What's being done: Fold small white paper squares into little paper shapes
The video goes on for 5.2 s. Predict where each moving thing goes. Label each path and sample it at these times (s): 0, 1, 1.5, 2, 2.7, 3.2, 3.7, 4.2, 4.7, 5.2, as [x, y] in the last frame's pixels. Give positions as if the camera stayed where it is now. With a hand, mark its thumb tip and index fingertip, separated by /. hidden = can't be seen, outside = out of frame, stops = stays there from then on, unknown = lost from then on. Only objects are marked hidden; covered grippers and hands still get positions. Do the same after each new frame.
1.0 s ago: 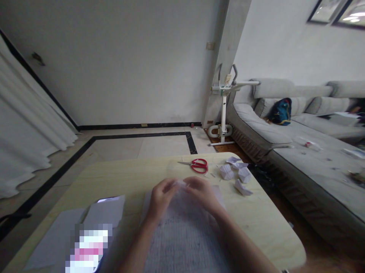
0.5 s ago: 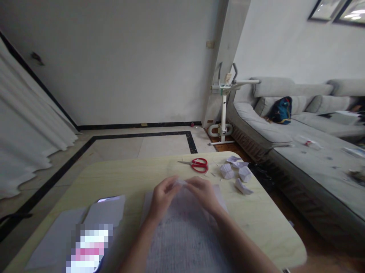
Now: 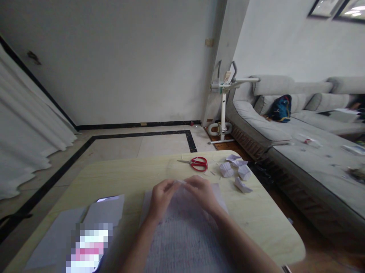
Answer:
small folded white paper: [181, 183] [186, 182] [186, 184] [186, 187] [184, 192] [185, 189] [185, 183] [187, 183] [184, 181] [183, 183]
left hand: [179, 183]/[180, 184] [182, 187]/[184, 189] [178, 183]/[178, 193] [178, 185]/[178, 194] [175, 187]/[174, 194] [176, 187]/[176, 193] [178, 185]/[179, 186] [180, 184]/[181, 186] [181, 183]/[181, 186] [179, 183]/[179, 191]
right hand: [183, 184]/[183, 186] [184, 186]/[183, 187] [184, 185]/[182, 182] [186, 188]/[180, 183] [185, 194]/[177, 188] [185, 191]/[179, 187] [184, 185]/[184, 188] [183, 185]/[184, 189] [186, 181]/[189, 190] [187, 180]/[190, 192]

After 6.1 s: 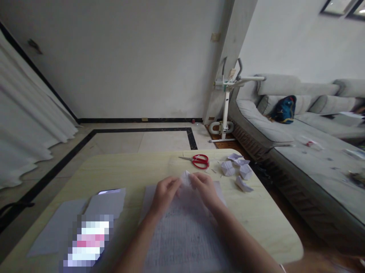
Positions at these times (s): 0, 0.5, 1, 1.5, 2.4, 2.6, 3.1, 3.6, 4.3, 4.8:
left hand: [181, 180]/[182, 187] [181, 179]/[182, 188] [182, 180]/[182, 187] [182, 182]/[180, 173] [184, 184]/[184, 173] [186, 185]/[187, 176] [184, 183]/[187, 177] [183, 181]/[185, 176] [181, 180]/[185, 179] [180, 179]/[184, 188]
right hand: [190, 175]/[190, 186] [187, 177]/[187, 185] [186, 180]/[187, 187] [188, 177]/[189, 184] [188, 178]/[187, 186] [187, 181]/[185, 190] [188, 181]/[188, 189] [187, 182]/[186, 189] [187, 179]/[186, 179] [187, 179]/[185, 181]

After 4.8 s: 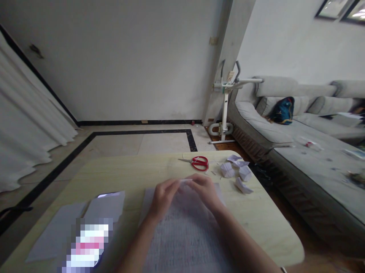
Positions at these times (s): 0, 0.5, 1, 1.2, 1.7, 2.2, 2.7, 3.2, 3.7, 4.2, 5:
left hand: [180, 181]/[184, 190] [175, 178]/[180, 182] [178, 180]/[179, 182] [178, 179]/[179, 182] [182, 182]/[182, 183] [182, 182]/[183, 186] [183, 183]/[183, 188] [184, 184]/[185, 187] stops

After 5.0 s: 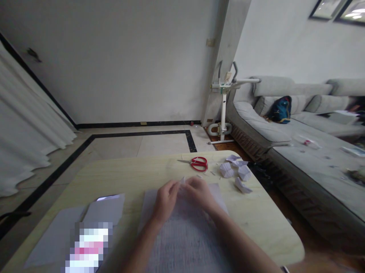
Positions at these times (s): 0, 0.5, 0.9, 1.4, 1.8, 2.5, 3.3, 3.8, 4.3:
left hand: [180, 183]/[183, 186] [179, 184]/[182, 187] [187, 187]/[187, 185] [186, 187]/[186, 193] [186, 187]/[186, 195] [186, 188]/[184, 197] [184, 186]/[181, 197] [184, 187]/[181, 197] [184, 187]/[185, 192]
right hand: [183, 184]/[186, 189] [185, 184]/[186, 188] [185, 182]/[189, 186] stops

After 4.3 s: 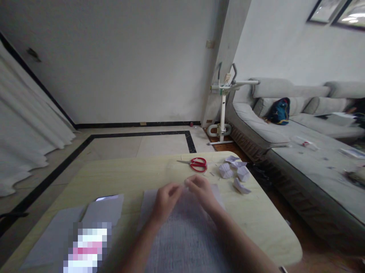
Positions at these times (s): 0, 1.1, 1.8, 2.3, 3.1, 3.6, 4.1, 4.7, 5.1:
left hand: [184, 187]/[184, 192] [183, 186]/[182, 194] [180, 184]/[181, 184] [179, 188]/[183, 176] [184, 188]/[185, 178] [183, 186]/[184, 178] [181, 187]/[185, 182] [179, 186]/[182, 183] [180, 185]/[182, 186]
right hand: [186, 181]/[188, 185] [185, 183]/[187, 188] [186, 181]/[190, 189] [185, 183]/[189, 193] [185, 183]/[183, 182] [186, 184]/[181, 181] [186, 187]/[186, 181] [186, 187]/[184, 187] [185, 184]/[183, 186]

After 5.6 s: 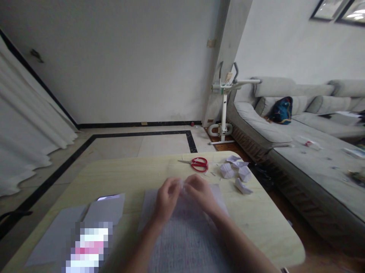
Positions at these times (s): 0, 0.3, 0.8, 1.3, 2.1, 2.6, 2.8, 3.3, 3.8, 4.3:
left hand: [181, 184]/[180, 181] [183, 185]/[180, 179] [180, 184]/[181, 186] [184, 185]/[185, 190] [187, 189]/[187, 190] [185, 189]/[188, 190] [188, 190]/[188, 193] [184, 189]/[183, 198] [183, 185]/[183, 191] [182, 184]/[182, 188]
right hand: [185, 185]/[186, 184] [185, 182]/[184, 187] [185, 183]/[185, 189] [186, 181]/[185, 186] [185, 184]/[185, 188] [185, 184]/[186, 188] [186, 183]/[187, 187] [186, 183]/[186, 188] [186, 179]/[187, 189] [184, 185]/[187, 194]

